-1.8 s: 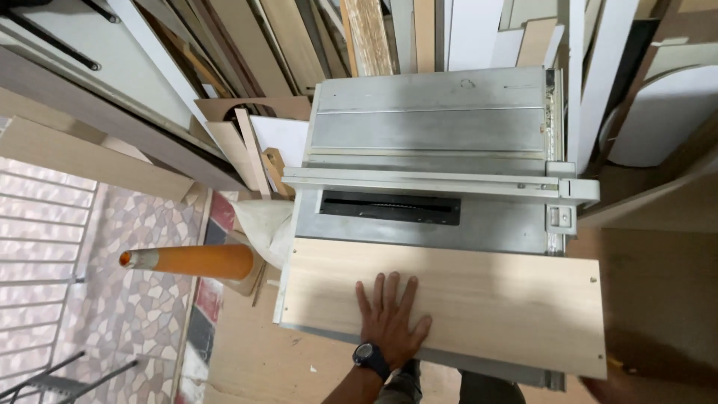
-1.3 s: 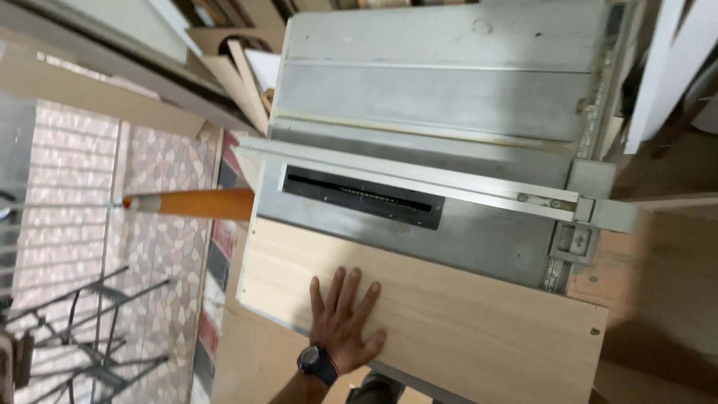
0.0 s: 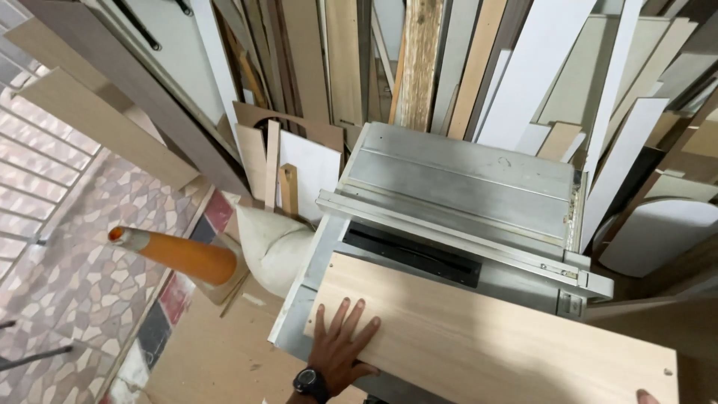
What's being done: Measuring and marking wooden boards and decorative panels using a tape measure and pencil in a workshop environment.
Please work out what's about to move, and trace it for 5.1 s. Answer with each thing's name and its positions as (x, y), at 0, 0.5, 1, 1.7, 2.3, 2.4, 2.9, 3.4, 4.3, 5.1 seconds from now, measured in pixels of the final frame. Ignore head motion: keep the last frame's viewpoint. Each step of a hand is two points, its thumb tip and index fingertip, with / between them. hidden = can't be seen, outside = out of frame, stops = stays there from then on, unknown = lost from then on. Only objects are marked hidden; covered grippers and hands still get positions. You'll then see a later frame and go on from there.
light wooden board with corner holes: (485, 346) (500, 328) (492, 359) (478, 366) (420, 359) (413, 362) (386, 348) (376, 350) (368, 349) (366, 348)
yellow pencil: hidden hidden hidden outside outside outside (479, 295) (464, 280) (423, 262) (425, 258)
left hand: (380, 373)/(378, 318) (394, 341)/(395, 290) (381, 377)/(381, 333) (373, 368)/(373, 337) (349, 350)/(343, 325) (341, 348)/(341, 324) (336, 352)/(337, 327) (334, 351)/(334, 326) stops

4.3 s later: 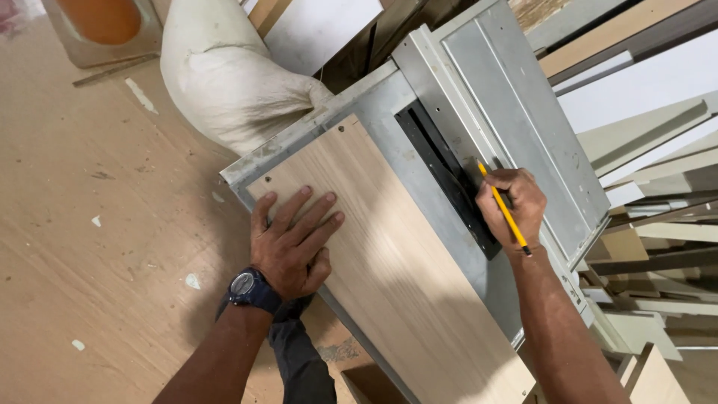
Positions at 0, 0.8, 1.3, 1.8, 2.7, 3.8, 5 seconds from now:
light wooden board with corner holes: (387, 272) (385, 270) (388, 272) (430, 317) (485, 355) (536, 344) (520, 322)
yellow pencil: (504, 209) (495, 203) (511, 209) (539, 320) outside outside outside
left hand: (324, 247)/(345, 215) (319, 247)/(342, 215) (320, 248)/(343, 216) (342, 259)/(361, 229) (335, 288)/(375, 249) (396, 256)/(435, 225) (413, 253)/(447, 220)
right hand: (485, 179)/(486, 181) (482, 175)/(484, 185) (496, 184)/(499, 189) unknown

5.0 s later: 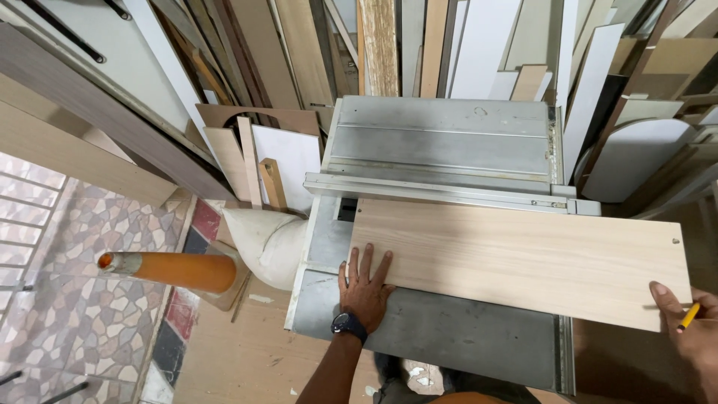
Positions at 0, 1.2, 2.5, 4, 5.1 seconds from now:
yellow pencil: (689, 316) (680, 318) stops
right hand: (653, 286)/(672, 300) (645, 285)/(644, 297) (643, 285)/(650, 309) (641, 285)/(647, 317) (639, 287)/(646, 301)

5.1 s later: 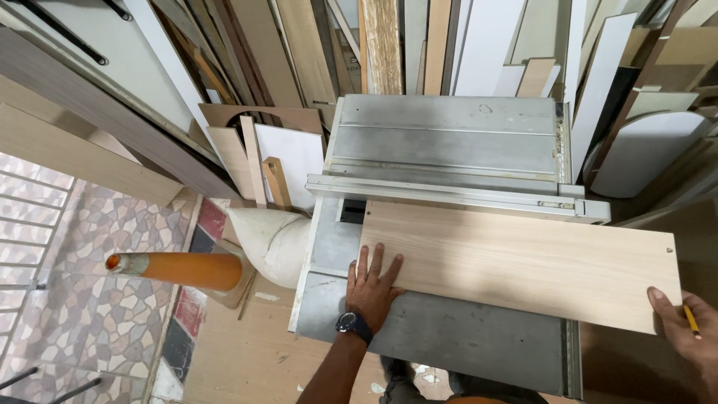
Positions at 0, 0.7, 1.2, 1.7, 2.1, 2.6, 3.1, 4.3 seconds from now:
light wooden board with corner holes: (516, 265) (518, 266) (518, 265) (518, 262) (511, 259) (523, 266) (529, 267) (533, 266)
right hand: (650, 289)/(658, 303) (651, 291)/(655, 308) (651, 292)/(656, 308) (654, 289)/(660, 310) (662, 292)/(663, 295) (657, 289)/(665, 320) (661, 288)/(672, 325) (667, 292)/(683, 323)

